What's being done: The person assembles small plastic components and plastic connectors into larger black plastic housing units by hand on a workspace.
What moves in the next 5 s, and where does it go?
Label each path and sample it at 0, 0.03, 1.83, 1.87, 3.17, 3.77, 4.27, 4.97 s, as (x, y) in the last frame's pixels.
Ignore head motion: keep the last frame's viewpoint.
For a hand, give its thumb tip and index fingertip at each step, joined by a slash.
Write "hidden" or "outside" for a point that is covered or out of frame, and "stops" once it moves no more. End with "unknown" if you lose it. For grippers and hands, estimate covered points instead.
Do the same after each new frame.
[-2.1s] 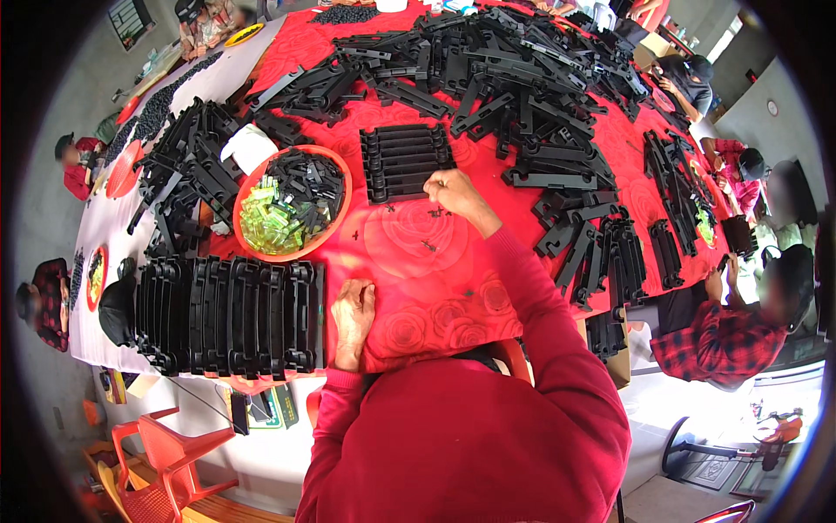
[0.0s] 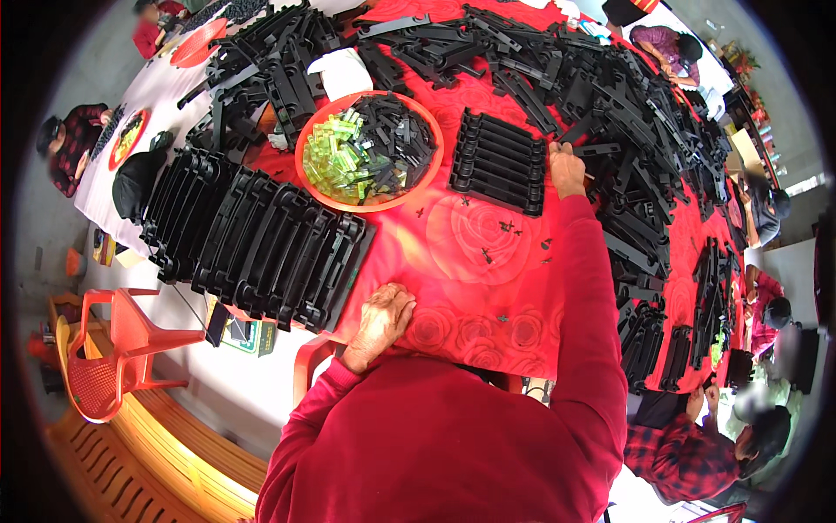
long black plastic housing: (576, 129) (575, 129) (453, 292) (454, 292) (451, 288) (444, 289) stops
small translucent green insert: hidden hidden hidden hidden hidden hidden (376, 156) (430, 294)
left hand: (411, 303)/(408, 299) (412, 303)/(408, 299) (419, 311)/(411, 283) (417, 310)/(410, 284) (429, 305)/(424, 285) (431, 305)/(425, 285) (431, 305)/(423, 283) (421, 295)/(422, 286)
right hand: (556, 155)/(555, 149) (556, 155)/(555, 149) (522, 282)/(521, 271) (528, 279)/(526, 270) (416, 175)/(413, 170) (375, 162)/(374, 157) (387, 162)/(384, 155) (441, 298)/(444, 292)

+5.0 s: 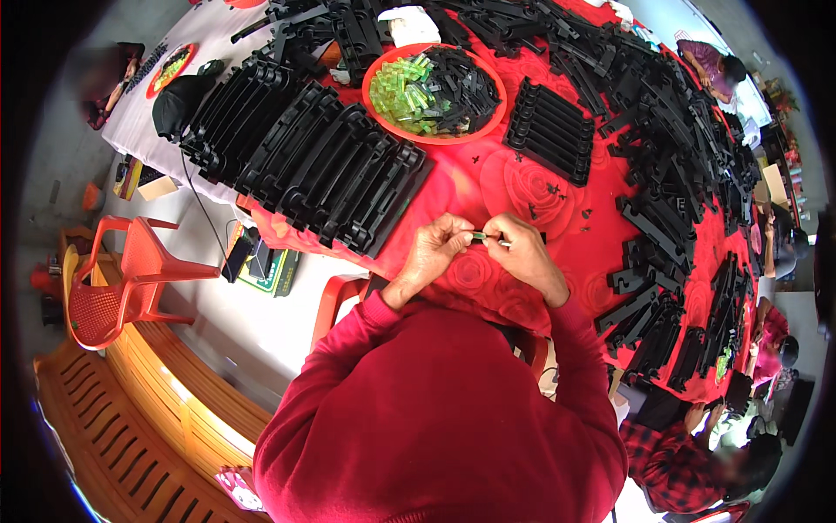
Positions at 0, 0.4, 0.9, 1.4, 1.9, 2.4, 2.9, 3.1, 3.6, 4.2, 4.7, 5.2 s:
long black plastic housing: (489, 237) (489, 237) (487, 236) (492, 237) (494, 239) (494, 239) (483, 244) (483, 256) (477, 260) stops
small translucent green insert: (478, 235) (495, 255) (509, 239) (493, 237) (491, 242) (495, 244) (482, 251) (485, 261) (479, 263) (479, 263) (481, 258) (478, 269)
left hand: (468, 236)/(470, 228) (483, 259)/(488, 250) (447, 238)/(449, 220) (469, 251)/(473, 234) (477, 253)/(480, 241) (479, 253)/(484, 241) (469, 259)/(467, 228) (480, 274)/(480, 260) (468, 284)/(467, 272) (470, 281)/(464, 272) (473, 277)/(466, 269) (474, 284)/(468, 273)
right hand: (488, 241)/(493, 235) (501, 258)/(503, 256) (524, 244)/(527, 240) (509, 240)/(512, 235) (503, 245)/(504, 239) (499, 255)/(503, 241) (495, 255)/(496, 248) (502, 265)/(500, 257) (496, 267)/(496, 256) (496, 266)/(493, 255) (497, 264)/(499, 250) (491, 272)/(491, 257)

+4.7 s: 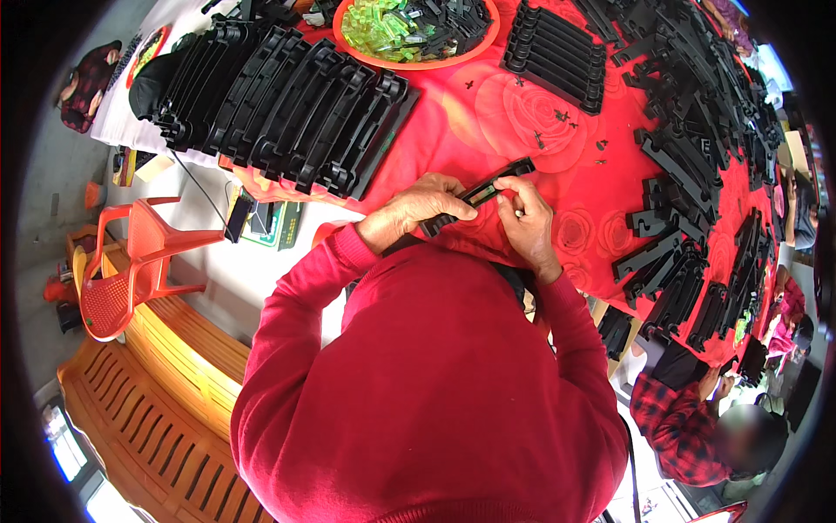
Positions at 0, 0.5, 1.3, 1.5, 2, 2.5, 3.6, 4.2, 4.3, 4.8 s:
long black plastic housing: (478, 194) (479, 199) (487, 200) (487, 201) (489, 198) (494, 188) (491, 188) (487, 188) (486, 190) (503, 185)
small translucent green insert: (482, 194) (479, 206) hidden hidden hidden (492, 189) (492, 189) stops
left hand: (473, 215)/(466, 207) (475, 223)/(469, 211) (480, 225)/(474, 211) (478, 227)/(472, 213) (479, 226)/(473, 208) (469, 200)/(478, 174) (479, 200)/(480, 178) (479, 200)/(480, 178) (479, 201)/(480, 179) (480, 195)/(481, 174)
right hand: (501, 201)/(501, 184) (494, 209)/(491, 192) (506, 194)/(518, 177) (503, 197)/(512, 180) (506, 193)/(511, 179) (567, 184)/(565, 177) (530, 163)/(518, 157) (509, 159)/(497, 154) (505, 160)/(494, 155) (589, 152)/(583, 146)

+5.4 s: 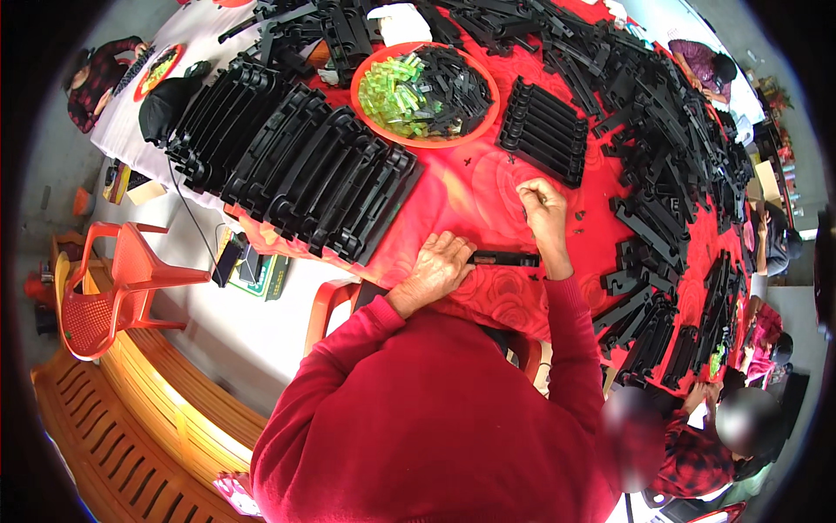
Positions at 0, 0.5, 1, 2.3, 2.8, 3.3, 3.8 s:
left hand: (470, 267)/(472, 247) (472, 266)/(473, 246) (474, 269)/(475, 246) (455, 265)/(454, 246) unknown
right hand: (521, 189)/(519, 190) (482, 104)/(485, 102) (484, 91)/(488, 90) (506, 252)/(507, 256) (497, 260)/(499, 264) stops

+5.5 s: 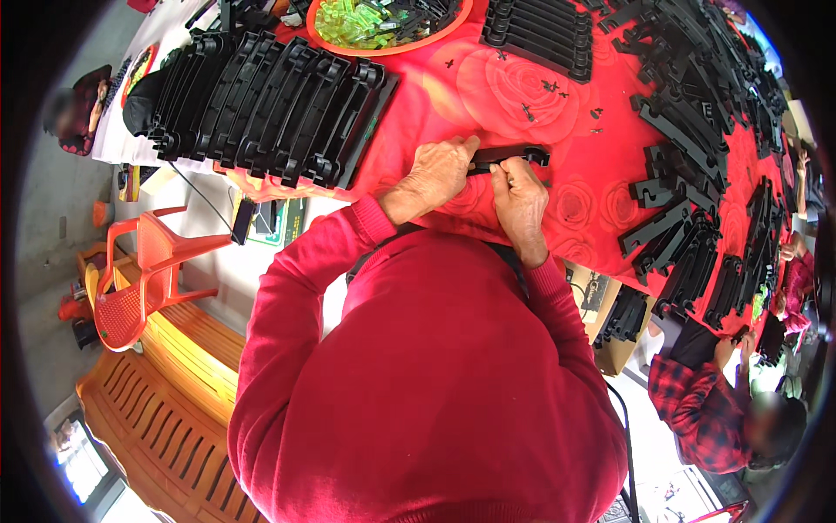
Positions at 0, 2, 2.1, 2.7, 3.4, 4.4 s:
right hand: (496, 169)/(503, 171) (547, 161)/(545, 154) (548, 160)/(545, 154) (534, 141)/(525, 129) (541, 142)/(531, 132) (515, 160)/(515, 139)

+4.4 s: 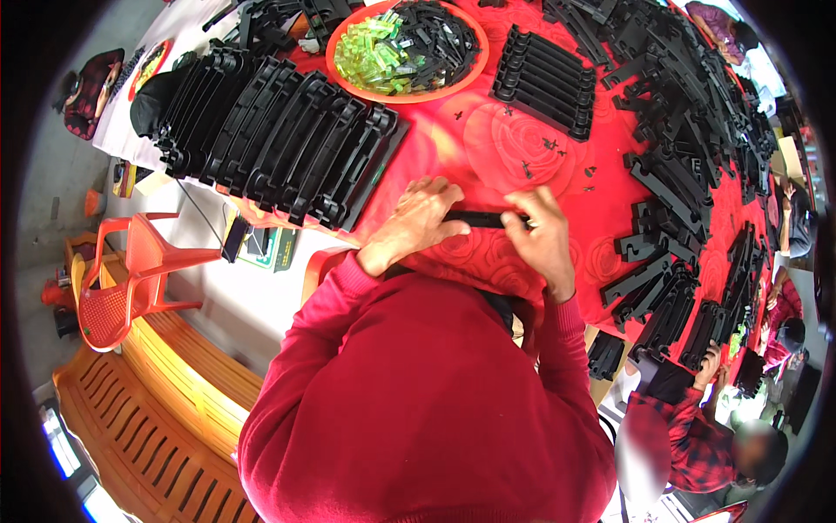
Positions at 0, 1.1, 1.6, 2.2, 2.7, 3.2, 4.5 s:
long black plastic housing: (481, 220) (550, 93) (529, 63) stops
left hand: (461, 229)/(455, 198) (436, 186)/(432, 188) (440, 186)/(434, 189) (440, 186)/(434, 189) (440, 184)/(432, 187) (434, 184)/(428, 187) (390, 60)/(391, 54)
right hand: (512, 216)/(514, 197) (548, 108)/(559, 122) (524, 74)/(548, 79) (519, 72)/(547, 78) (547, 76)/(558, 93) (548, 124)/(552, 129) (489, 204)/(499, 202)

